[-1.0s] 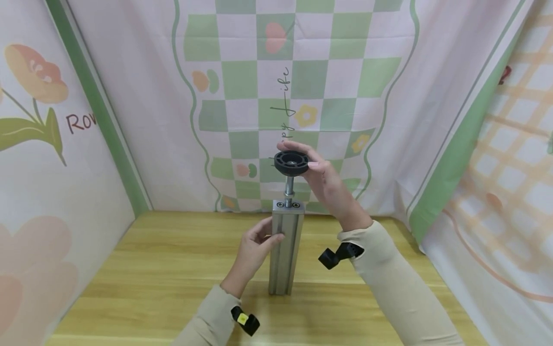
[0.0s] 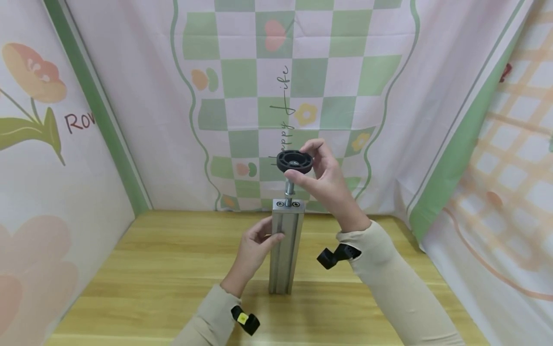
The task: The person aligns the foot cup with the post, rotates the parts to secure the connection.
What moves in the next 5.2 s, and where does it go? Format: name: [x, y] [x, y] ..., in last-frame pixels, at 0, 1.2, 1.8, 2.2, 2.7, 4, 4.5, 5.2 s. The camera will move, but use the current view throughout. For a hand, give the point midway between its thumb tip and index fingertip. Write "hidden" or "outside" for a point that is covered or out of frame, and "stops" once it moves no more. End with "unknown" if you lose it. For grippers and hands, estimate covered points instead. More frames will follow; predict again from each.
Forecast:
right hand: [305, 162] [307, 155] [308, 161] [303, 158] [309, 147] [306, 162] [308, 149] [306, 151]

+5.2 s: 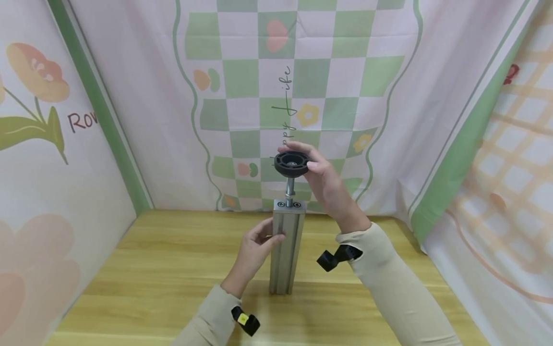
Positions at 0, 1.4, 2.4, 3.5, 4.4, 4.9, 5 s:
right hand: [307, 152] [312, 146] [312, 160] [310, 149] [313, 161] [312, 166] [311, 165]

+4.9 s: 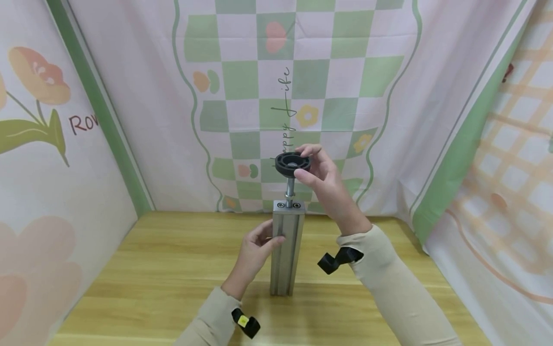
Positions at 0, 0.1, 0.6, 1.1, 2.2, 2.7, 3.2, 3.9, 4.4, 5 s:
right hand: [312, 166] [310, 165] [313, 147] [308, 154] [307, 158] [311, 149] [309, 156] [312, 168] [314, 150] [310, 158]

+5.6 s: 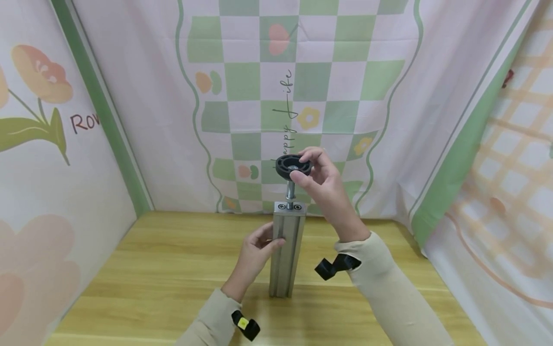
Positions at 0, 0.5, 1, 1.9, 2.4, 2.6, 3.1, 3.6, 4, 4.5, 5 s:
right hand: [308, 167] [311, 154] [312, 155] [311, 165] [310, 154] [313, 151] [311, 155] [310, 160] [311, 165] [310, 155] [313, 155]

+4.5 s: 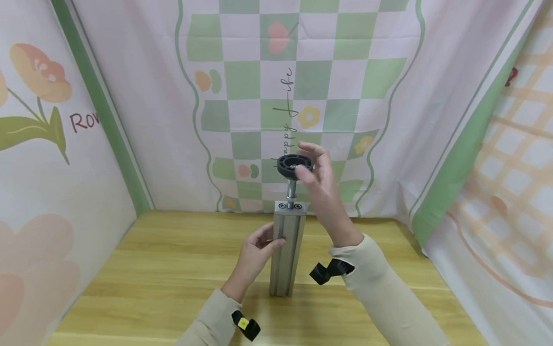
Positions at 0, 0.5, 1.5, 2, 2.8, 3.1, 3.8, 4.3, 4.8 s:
right hand: [310, 155] [314, 155] [313, 167] [310, 166] [312, 155] [312, 159] [311, 167] [313, 154] [311, 157]

